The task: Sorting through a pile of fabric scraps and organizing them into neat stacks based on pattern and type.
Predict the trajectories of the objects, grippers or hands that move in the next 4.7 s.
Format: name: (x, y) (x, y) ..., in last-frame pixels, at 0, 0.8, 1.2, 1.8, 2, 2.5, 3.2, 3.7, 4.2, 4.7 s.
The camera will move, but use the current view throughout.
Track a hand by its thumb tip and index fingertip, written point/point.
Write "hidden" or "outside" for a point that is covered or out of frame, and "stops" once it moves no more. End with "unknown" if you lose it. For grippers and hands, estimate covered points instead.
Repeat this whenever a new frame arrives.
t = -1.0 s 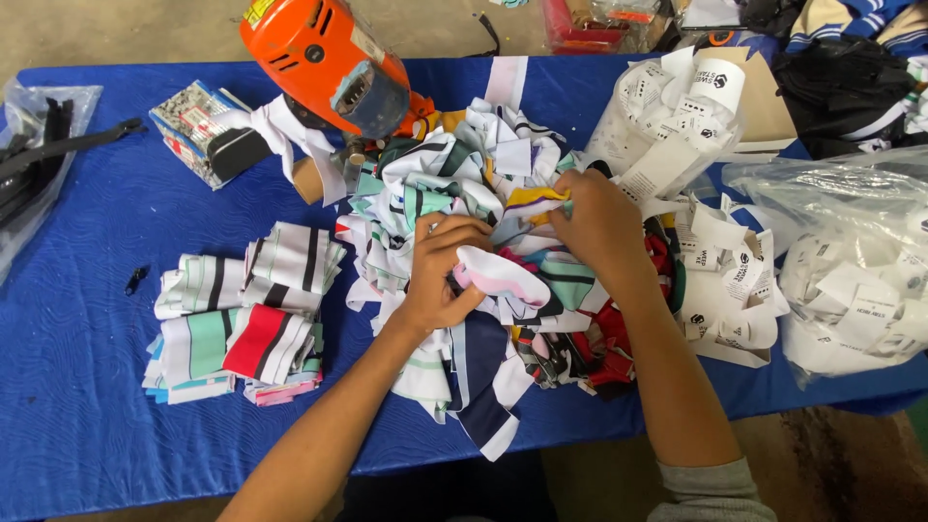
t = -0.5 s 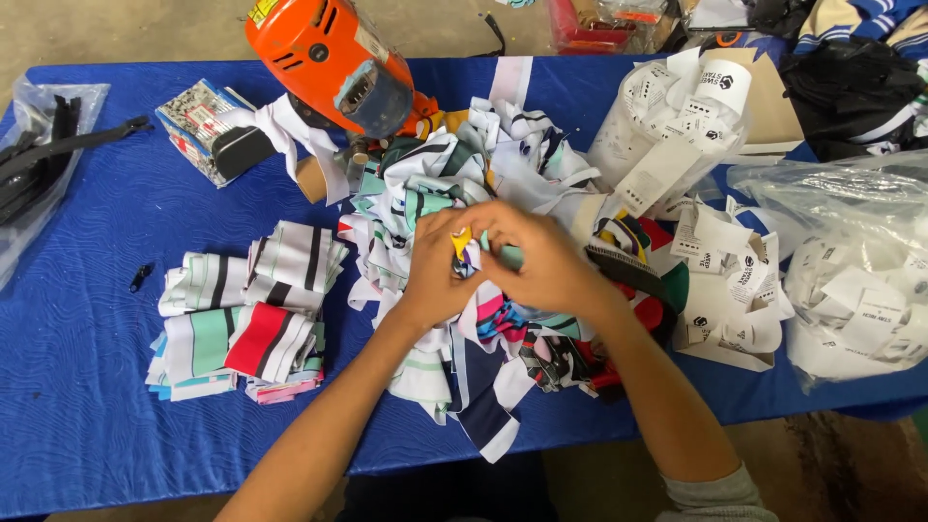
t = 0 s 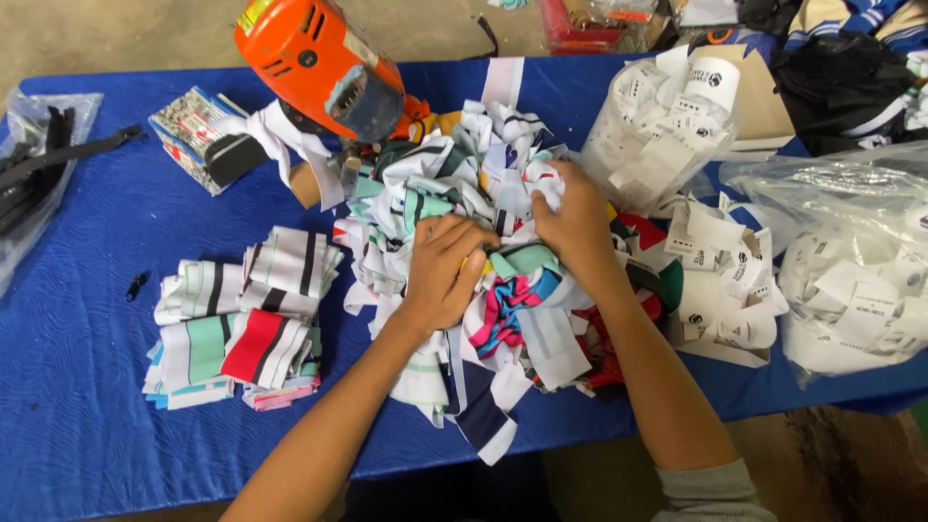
thread snips wrapped in white cloth: hidden (508, 190) (504, 183) (504, 198) (555, 162) (472, 181) (554, 171) (555, 192) (616, 151) (507, 214)
mint green strip with black stripes: (425, 204) (425, 204) (425, 204) (425, 204) (425, 204) (407, 214) (427, 205) (435, 209) (469, 154) (471, 170)
left hand: (485, 254)/(497, 245) (498, 251)/(462, 253) (472, 259)/(468, 233) (475, 236)/(468, 228) (424, 209)/(381, 173) (424, 220)/(425, 191) (419, 217)/(434, 216) (408, 207)/(426, 214) (469, 239)/(456, 196) (422, 206)/(448, 233)
right hand: (536, 187)/(553, 160) (508, 220)/(533, 171) (525, 204)/(547, 178) (507, 211)/(513, 178) (544, 179)/(567, 162) (449, 192)/(440, 186) (508, 172)/(529, 190) (509, 179)/(527, 167) (572, 140)/(588, 148) (462, 216)/(502, 226)

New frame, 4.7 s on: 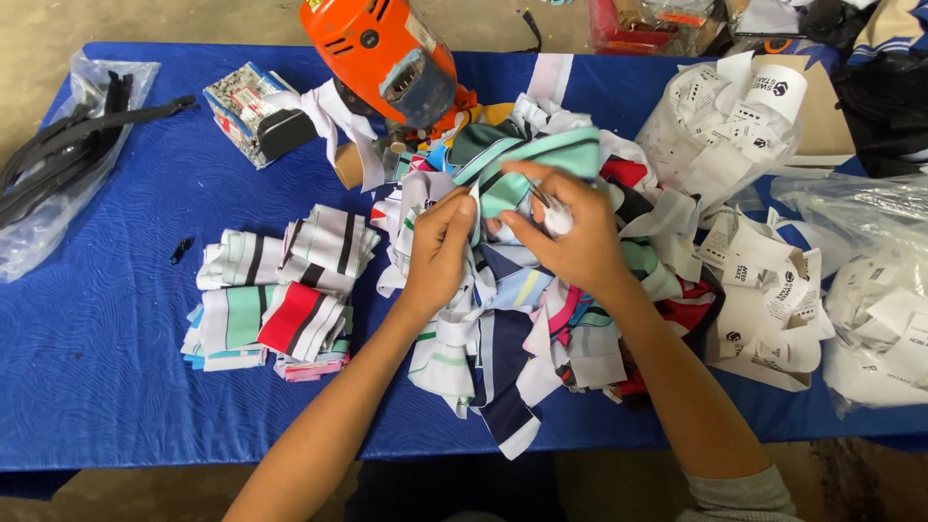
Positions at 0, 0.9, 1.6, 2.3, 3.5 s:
thread snips wrapped in white cloth: (554, 213) (612, 205) (569, 198) (561, 196) (551, 263)
mint green strip with black stripes: (529, 165) (532, 166) (521, 169) (511, 178) (547, 220)
left hand: (468, 199)/(491, 228) (461, 199)/(466, 221) (480, 198)/(475, 178) (497, 228)/(495, 203) (492, 276)/(490, 242)
right hand: (508, 212)/(548, 224) (572, 179)/(590, 208) (516, 200)/(540, 217) (547, 199)/(538, 216) (566, 259)/(539, 258)

